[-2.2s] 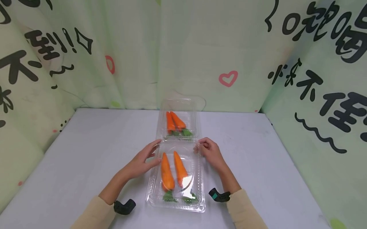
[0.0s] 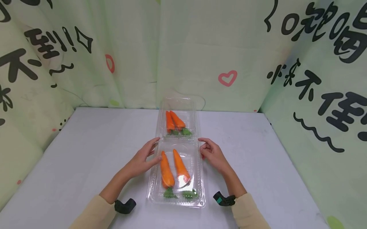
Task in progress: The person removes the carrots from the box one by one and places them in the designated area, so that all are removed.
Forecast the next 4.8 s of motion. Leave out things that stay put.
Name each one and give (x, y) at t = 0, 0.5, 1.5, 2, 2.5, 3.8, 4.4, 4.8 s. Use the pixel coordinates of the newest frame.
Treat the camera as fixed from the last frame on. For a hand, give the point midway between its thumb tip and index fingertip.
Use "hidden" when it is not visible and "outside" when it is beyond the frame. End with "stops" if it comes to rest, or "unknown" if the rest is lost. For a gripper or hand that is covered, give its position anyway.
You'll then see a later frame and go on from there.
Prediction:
clear plastic clamshell box: (177, 172) (179, 170) (178, 168) (177, 168) (175, 167) (172, 167) stops
left hand: (167, 147) (168, 146) (166, 144) (165, 144) (165, 142) (163, 140) (158, 140) (155, 140)
right hand: (204, 143) (204, 142) (204, 139) (202, 139) (199, 137) (196, 141) (202, 142) (204, 143)

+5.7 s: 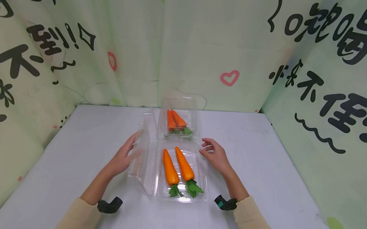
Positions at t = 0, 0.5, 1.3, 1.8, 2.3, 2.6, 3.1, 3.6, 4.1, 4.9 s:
clear plastic clamshell box: (168, 167) (165, 166) (160, 167) (159, 168) (158, 168) stops
left hand: (150, 139) (143, 139) (135, 141) (129, 144) (124, 145) (123, 145) (121, 146) (120, 147) (122, 145) (133, 142)

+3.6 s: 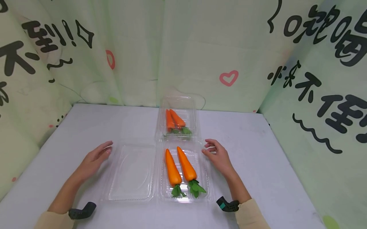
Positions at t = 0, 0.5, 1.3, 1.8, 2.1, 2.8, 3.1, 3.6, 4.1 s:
left hand: (119, 146) (120, 145) (132, 142) (139, 141) (142, 140) (147, 137) (151, 136) (154, 137) (154, 137)
right hand: (208, 145) (210, 143) (209, 141) (206, 141) (204, 141) (196, 141) (193, 142) (190, 145) (187, 146)

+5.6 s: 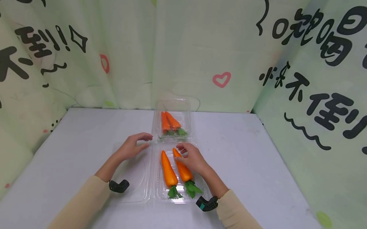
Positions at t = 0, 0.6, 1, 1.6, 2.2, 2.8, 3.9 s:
orange carrot with green leaves: (183, 169) (183, 170) (181, 170) (180, 170) (179, 168) (181, 165) (189, 161)
right hand: (180, 152) (179, 155) (178, 158) (178, 160) (178, 156) (180, 153) (188, 149)

